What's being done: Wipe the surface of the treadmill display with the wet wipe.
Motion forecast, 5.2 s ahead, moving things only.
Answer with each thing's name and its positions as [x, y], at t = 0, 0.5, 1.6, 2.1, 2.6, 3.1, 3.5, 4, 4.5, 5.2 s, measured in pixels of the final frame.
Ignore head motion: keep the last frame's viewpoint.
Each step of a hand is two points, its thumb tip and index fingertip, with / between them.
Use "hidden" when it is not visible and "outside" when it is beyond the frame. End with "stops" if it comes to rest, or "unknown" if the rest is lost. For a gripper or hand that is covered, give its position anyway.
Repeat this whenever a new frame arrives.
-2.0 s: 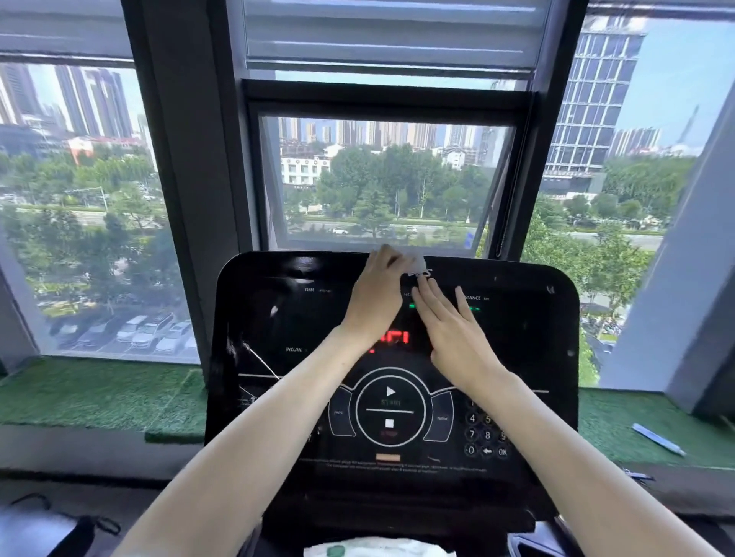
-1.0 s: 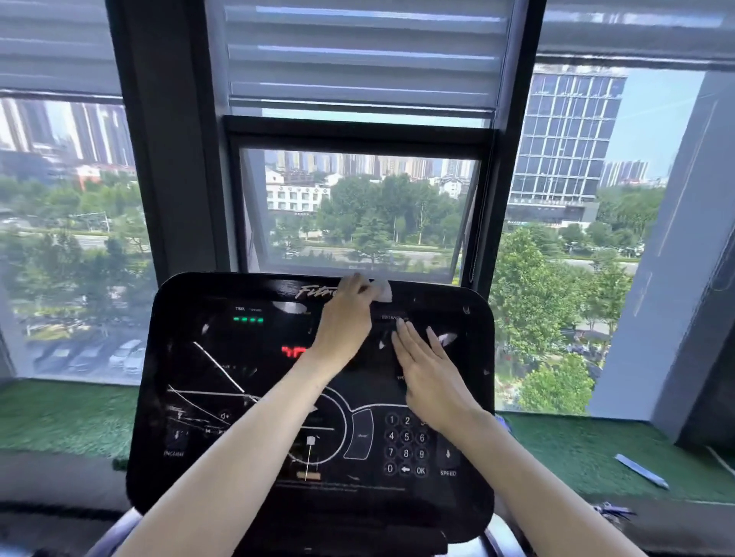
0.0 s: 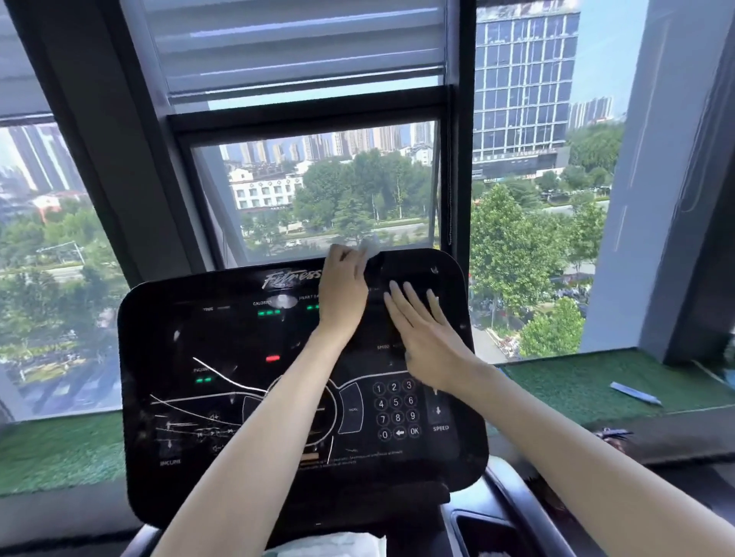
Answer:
white folded wet wipe: [369, 247] [398, 260] [418, 255] [428, 242] [455, 263] [474, 289] [473, 294] [483, 323] [467, 289] [481, 347]
left hand: [360, 254]/[366, 246] [382, 270]/[395, 253] [404, 260]/[411, 251] [420, 250]/[423, 248] [436, 266]/[448, 259] [458, 288]/[469, 290] [448, 293]/[467, 293] [458, 324]/[476, 320] [445, 304]/[458, 299] [455, 348]/[474, 346]
right hand: [412, 340]/[389, 287] [428, 340]/[408, 287] [429, 342]/[409, 288] [464, 345]/[451, 294] [468, 349]/[452, 297] [469, 352]/[451, 296] [485, 397]/[462, 357] [482, 399]/[461, 356] [478, 413]/[461, 361] [487, 441]/[466, 394]

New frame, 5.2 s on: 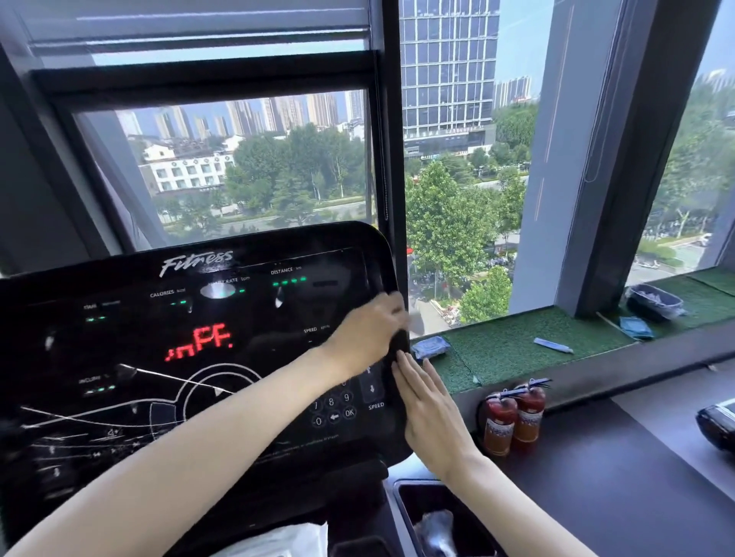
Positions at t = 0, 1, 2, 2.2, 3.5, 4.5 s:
white folded wet wipe: [411, 320] [406, 323] [415, 362] [398, 306] [422, 432] [397, 455]
left hand: [385, 324]/[405, 320] [415, 333]/[403, 322] [393, 370]/[423, 362] [377, 324]/[406, 310] [387, 429]/[419, 433] [371, 442]/[382, 452]
right hand: [420, 413]/[400, 368] [419, 328]/[421, 327] [429, 437]/[409, 395] [430, 439]/[408, 396] [456, 451]/[447, 406] [453, 452]/[432, 410]

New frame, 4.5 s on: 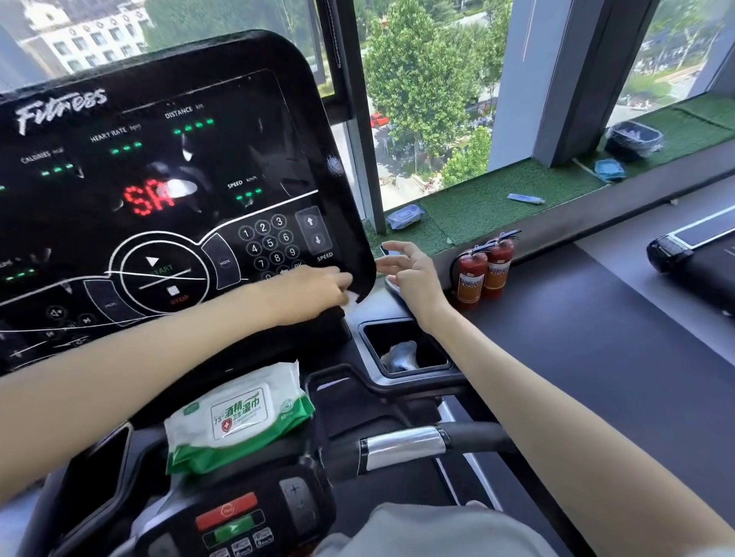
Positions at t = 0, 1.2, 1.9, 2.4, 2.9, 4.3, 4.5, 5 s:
white folded wet wipe: [350, 297] [175, 359] [53, 403] outside outside outside outside outside
left hand: [323, 290]/[337, 297] [125, 369]/[175, 353] [11, 423]/[47, 401] outside outside outside outside outside
right hand: [402, 287]/[381, 253] [247, 338]/[212, 328] [134, 388]/[99, 384] [99, 336]/[55, 318] [141, 246]/[64, 187] [123, 246]/[42, 185] [141, 251]/[71, 194] [151, 253]/[78, 196]

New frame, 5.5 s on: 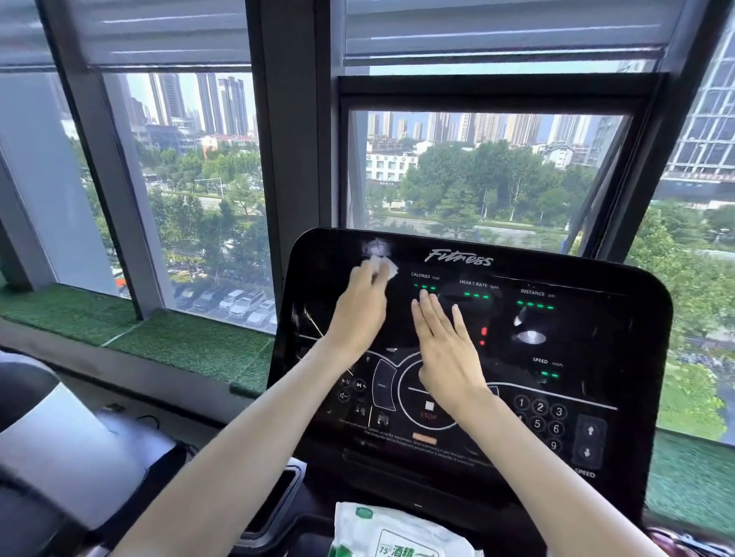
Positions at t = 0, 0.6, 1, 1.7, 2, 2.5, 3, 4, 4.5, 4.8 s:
white folded wet wipe: [385, 268] [375, 264] [416, 279] [431, 274] [398, 268] [459, 279] [397, 266] [497, 280] [484, 280] [488, 283]
left hand: [373, 290]/[385, 262] [365, 300]/[374, 260] [398, 306]/[420, 272] [413, 310]/[431, 266] [395, 305]/[402, 259] [439, 311]/[463, 270] [394, 301]/[395, 259] [476, 317]/[491, 274] [482, 325]/[488, 273] [481, 324]/[490, 276]
right hand: [437, 356]/[421, 297] [458, 389]/[456, 322] [466, 384]/[457, 321] [472, 374]/[456, 320] [476, 370]/[457, 316] [519, 383]/[499, 323] [515, 382]/[498, 323] [561, 403]/[557, 338] [556, 403]/[555, 337] [562, 399]/[558, 333]

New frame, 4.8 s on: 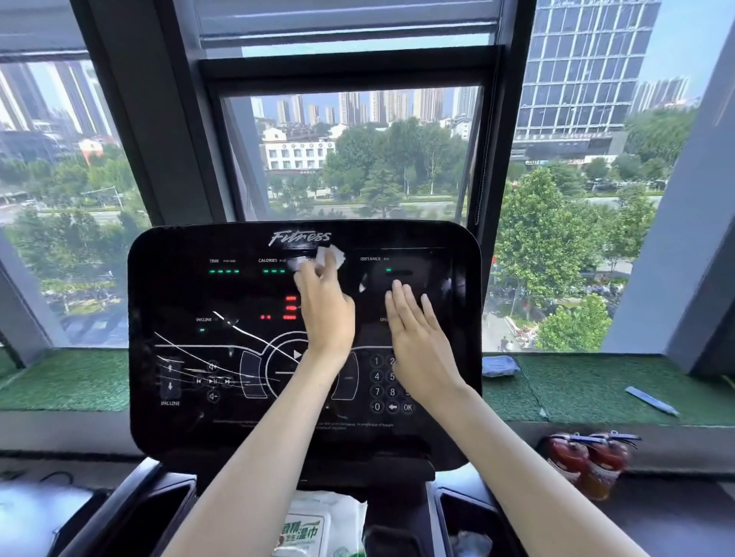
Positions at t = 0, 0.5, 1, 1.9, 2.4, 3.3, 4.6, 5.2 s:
white folded wet wipe: [330, 257] [359, 251] [399, 251] [453, 285] [447, 283] [445, 287] [368, 284] [394, 324]
left hand: [331, 297]/[330, 250] [355, 297]/[368, 251] [386, 289]/[399, 250] [427, 288]/[456, 277] [418, 292]/[443, 274] [404, 310]/[437, 296] [342, 327]/[371, 291] [360, 351]/[397, 320]
right hand: [406, 349]/[394, 292] [431, 357]/[421, 291] [441, 372]/[431, 310] [439, 365]/[430, 302] [448, 391]/[438, 334] [447, 397]/[439, 339] [430, 412]/[415, 365] [422, 406]/[413, 367]

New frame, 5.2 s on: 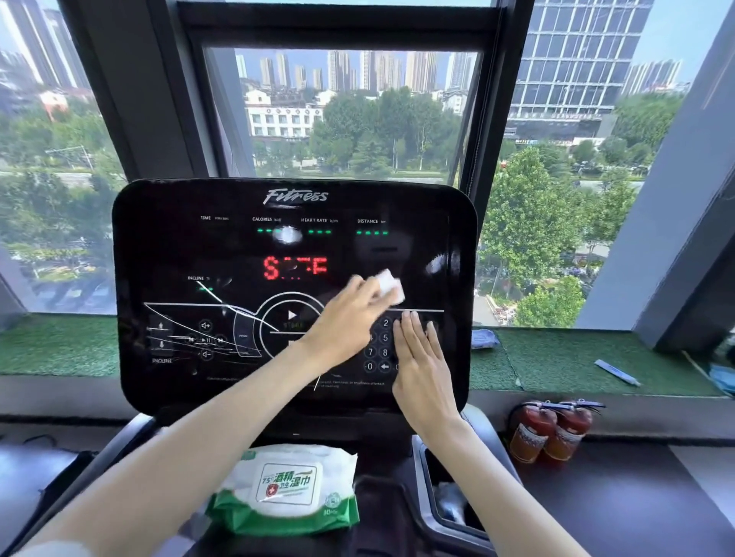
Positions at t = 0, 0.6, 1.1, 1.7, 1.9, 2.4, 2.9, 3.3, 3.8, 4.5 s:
white folded wet wipe: [389, 287] [327, 260] [298, 257] [303, 266] [267, 252] [277, 266] [173, 262] [148, 270] [167, 273] [218, 272]
left hand: [354, 312]/[392, 283] [317, 300]/[331, 257] [298, 296]/[307, 254] [284, 297]/[307, 262] [267, 289]/[276, 245] [254, 296]/[278, 261] [182, 291]/[177, 254] [163, 302]/[152, 260] [160, 308]/[166, 263] [211, 307]/[216, 266]
right hand: [415, 364]/[406, 329] [408, 373]/[404, 328] [400, 371]/[396, 321] [376, 368]/[363, 313] [349, 374]/[339, 317] [335, 371]/[323, 316] [336, 372]/[325, 319] [333, 371]/[321, 319] [331, 376]/[318, 317] [343, 376]/[322, 319]

